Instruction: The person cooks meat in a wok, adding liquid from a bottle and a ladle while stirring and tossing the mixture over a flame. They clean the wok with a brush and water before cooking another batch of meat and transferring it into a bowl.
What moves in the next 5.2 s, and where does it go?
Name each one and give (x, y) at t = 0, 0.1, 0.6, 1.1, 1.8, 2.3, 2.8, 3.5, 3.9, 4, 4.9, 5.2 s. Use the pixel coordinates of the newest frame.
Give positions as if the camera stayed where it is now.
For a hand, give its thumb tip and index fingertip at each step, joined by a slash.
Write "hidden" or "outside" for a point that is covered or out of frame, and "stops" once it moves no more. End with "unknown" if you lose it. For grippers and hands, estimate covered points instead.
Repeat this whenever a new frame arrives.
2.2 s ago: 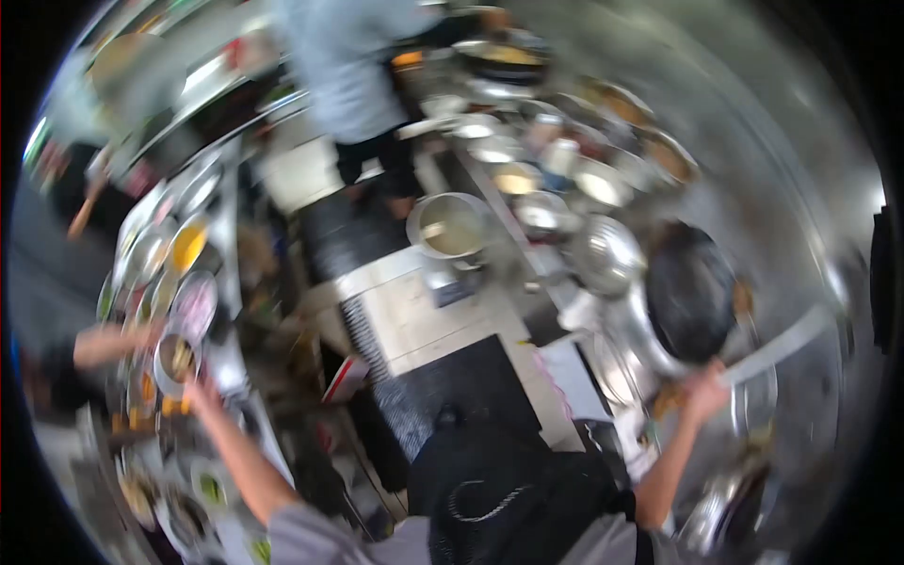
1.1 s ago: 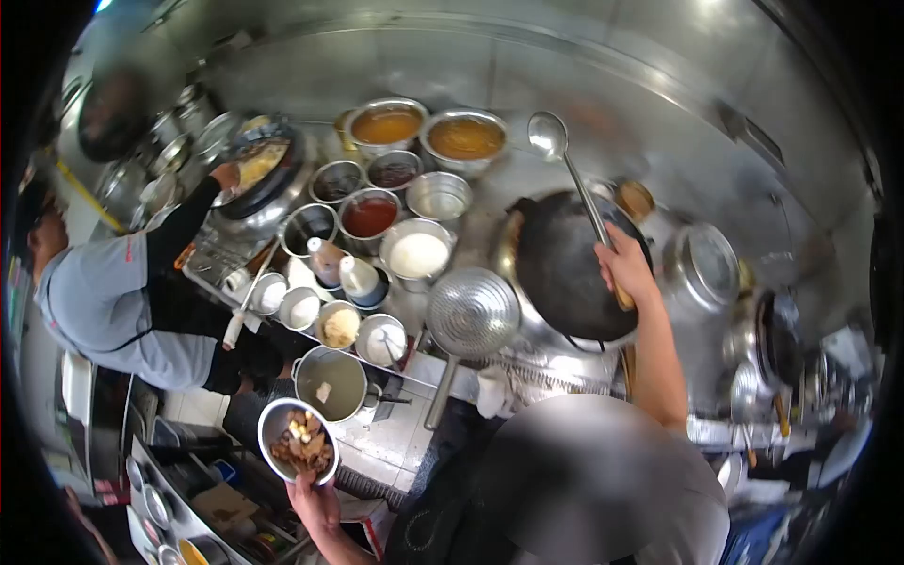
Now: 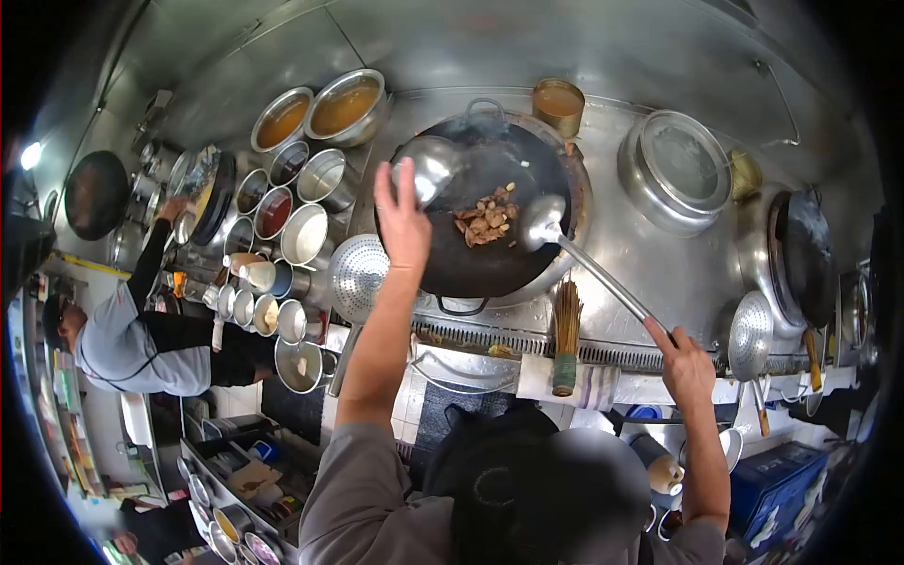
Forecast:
long steel ladle with wooden grip: (593, 268) (582, 258) (494, 215) (276, 205) (261, 200) (268, 186) (429, 224) (431, 274) (293, 398) (301, 399) (295, 401) (281, 407)
small steel bowl: (424, 169) (475, 197) (297, 403) outside hidden hidden hidden outside stops
left hand: (417, 201)/(421, 158) (437, 212)/(451, 171) (322, 416)/(311, 411) outside (350, 537)/(358, 535) (320, 500)/(322, 503) (356, 405)/(344, 390) (449, 392)/(434, 367) (349, 471)/(341, 460) (343, 483)/(336, 474) (326, 506)/(320, 500) (317, 498)/(310, 491)
right hand: (674, 350)/(650, 316) (670, 346)/(647, 313) (540, 308)/(539, 270) (298, 220)/(303, 205) (271, 214)/(276, 207) (280, 201)/(284, 201) (483, 277)/(480, 247) (507, 382)/(503, 341) (340, 438)/(330, 409) (336, 428)/(327, 404) (311, 423)/(315, 405) (302, 429)/(304, 411)

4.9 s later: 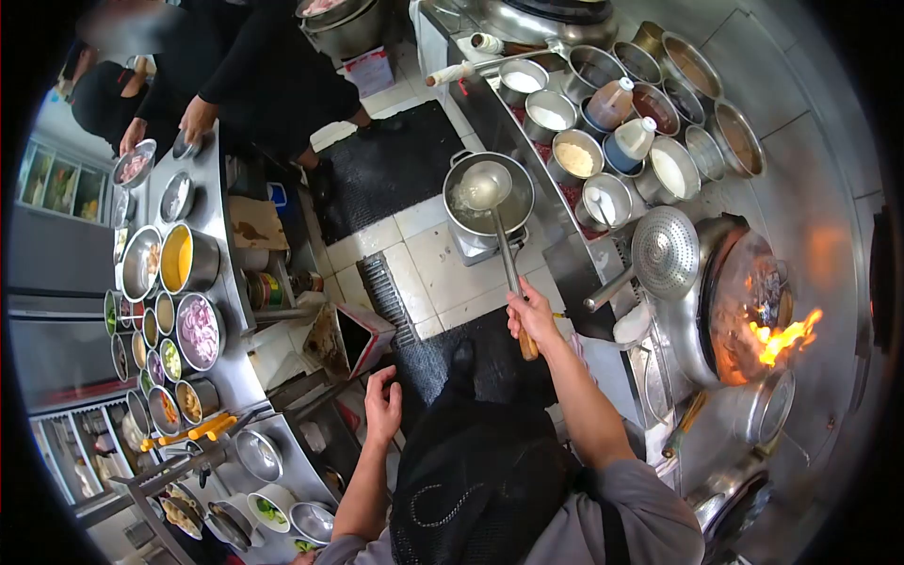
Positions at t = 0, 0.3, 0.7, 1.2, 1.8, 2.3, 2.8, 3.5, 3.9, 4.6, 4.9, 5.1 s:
long steel ladle with wooden grip: (504, 247) (526, 253) (742, 375) (748, 400) (760, 276) (668, 106) (681, 98) (668, 112) (680, 108) (684, 110) (708, 133) (760, 210)
sauce bottle with cream-colored top: (629, 145) (629, 145) (629, 145) (629, 145) (629, 145) (630, 145) (641, 139) (626, 165) (609, 167) (616, 162) (641, 173) (682, 207)
left hand: (397, 381)/(393, 366) (414, 372)/(410, 356) (582, 374)/(591, 358) (710, 392)/(730, 375) (649, 194)/(639, 148) (642, 164)/(624, 115) (661, 157)/(635, 107) (660, 189)/(618, 127) (649, 189)/(597, 131) (658, 185)/(608, 127) (681, 203)/(640, 138) (714, 237)/(693, 170)
right hand: (508, 292)/(514, 273) (539, 309)/(538, 283) (742, 430)/(730, 407) (729, 441)/(743, 421) (741, 354)/(752, 333) (681, 144)/(680, 130) (699, 147)/(695, 134) (679, 145)/(676, 131) (692, 150)/(689, 136) (697, 156)/(695, 140) (717, 186)/(712, 167) (760, 288)/(758, 262)

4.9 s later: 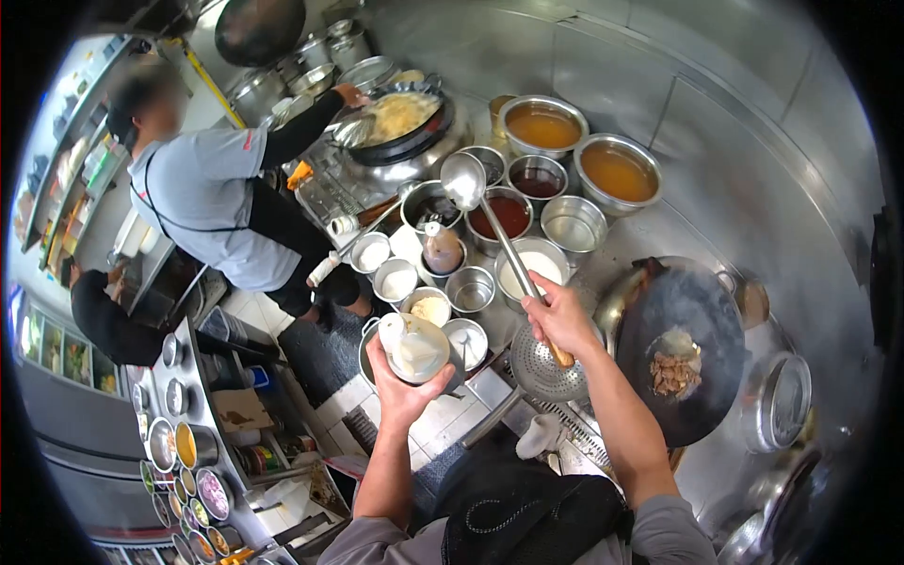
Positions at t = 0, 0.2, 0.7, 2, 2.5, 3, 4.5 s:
long steel ladle with wooden grip: (504, 244) (593, 294) (710, 464) (489, 200) (492, 195) (669, 302) (682, 437)
sauce bottle with cream-colored top: (415, 349) (463, 363) (637, 386) (464, 280) stops
dark sauce bottle with brownish top: (441, 249) (441, 249) (441, 249) (441, 249) (441, 249) (425, 234) (463, 363)
left hand: (450, 366)/(393, 326) (492, 385)/(455, 327) (664, 410)/(648, 371) (427, 270)/(401, 256) (438, 264)/(404, 244) (444, 241)/(414, 226) (474, 372)/(435, 315)
right hand: (528, 300)/(532, 271) (622, 382)/(624, 344) (700, 526)/(713, 501) (495, 230)/(508, 214) (497, 226)/(512, 214) (670, 401)/(681, 373) (672, 487)/(682, 466)

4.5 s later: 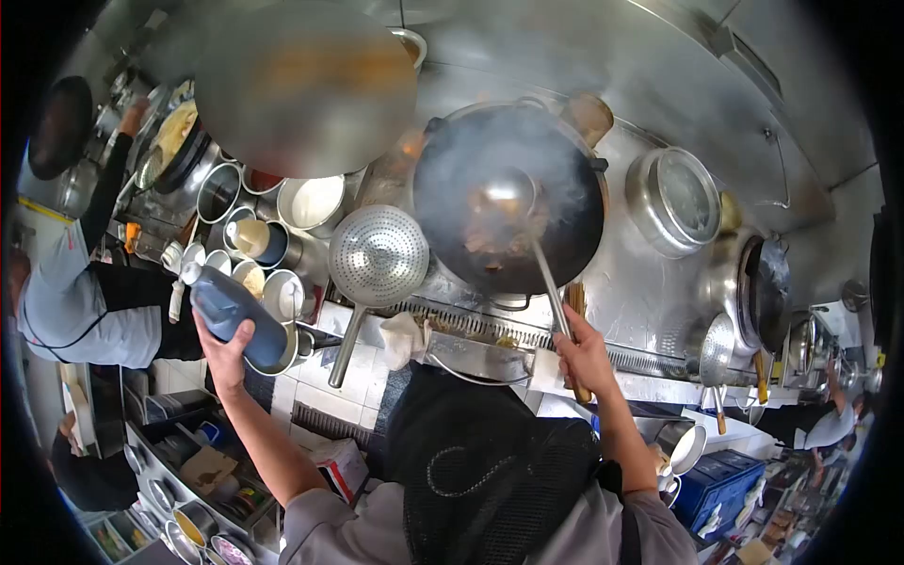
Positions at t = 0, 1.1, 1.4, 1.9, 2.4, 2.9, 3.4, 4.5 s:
long steel ladle with wooden grip: (544, 275) (561, 331) (565, 280) (568, 238) (574, 272) (626, 328) (241, 489) (185, 408)
dark sauce bottle with brownish top: (237, 314) (206, 222) (216, 220) (226, 224) stops
left hand: (248, 317)/(208, 286) (218, 212)/(189, 217) (234, 215)/(205, 214) (233, 234)/(208, 225) (501, 336)/(499, 292) (609, 320)/(600, 266) (197, 499)/(225, 506) (154, 411)/(173, 421)
right hand: (563, 335)/(567, 307) (613, 424)/(611, 375) (559, 358)/(579, 330) (560, 306)/(579, 283) (620, 345)/(614, 313) (658, 369)/(631, 359) (348, 338)/(334, 311) (309, 270)/(310, 271)

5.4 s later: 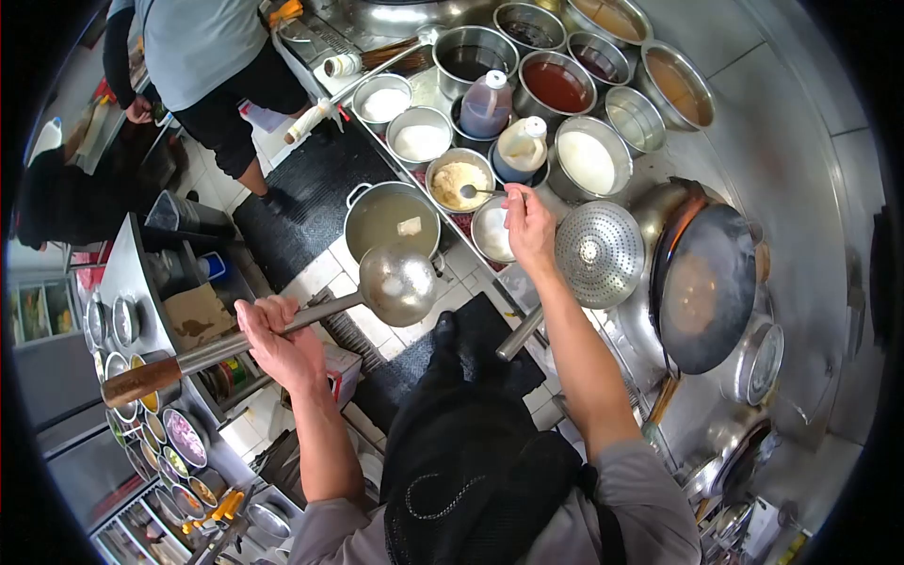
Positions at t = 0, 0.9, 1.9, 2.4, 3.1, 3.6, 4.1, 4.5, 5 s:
long steel ladle with wooden grip: (304, 319) (304, 259) (267, 222) (315, 228) (727, 378) (711, 397) (728, 375) (720, 403) (712, 354)
small metal seasoning spoon: (487, 192) (499, 180) (446, 147) (509, 249) hidden hidden hidden hidden hidden
left hand: (235, 303)/(265, 324) (230, 245)/(254, 264) (207, 216)/(237, 228) (213, 224)/(259, 244) (636, 396)/(648, 378) (636, 405)/(641, 392) (634, 400)/(640, 390) (621, 396)/(625, 383) (629, 365)/(632, 352)
right hand: (516, 188)/(509, 188) (547, 174)/(533, 171) (495, 138)/(482, 137) (454, 299)/(438, 283) (710, 413)/(708, 401) (708, 418)/(700, 413) (708, 415)/(720, 399) (721, 421)/(713, 411) (714, 408)/(724, 385)

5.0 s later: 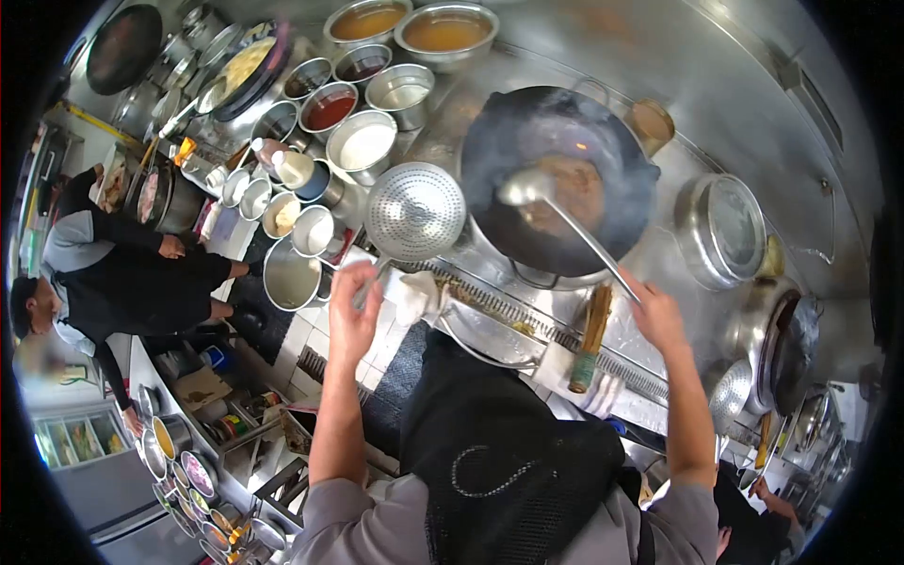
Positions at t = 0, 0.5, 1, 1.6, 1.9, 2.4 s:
long steel ladle with wooden grip: (582, 237) (596, 214) (458, 168) (445, 168) stops
left hand: (375, 281)/(371, 268) (365, 152)/(367, 141) (376, 157)/(375, 141) (401, 120)/(399, 114) (423, 111)/(413, 106) (403, 104)/(402, 101)
right hand: (637, 300)/(626, 265) (597, 320)/(613, 286) (472, 251)/(489, 219) (457, 224)/(470, 202) (463, 221)/(471, 200) (467, 220)/(471, 200)

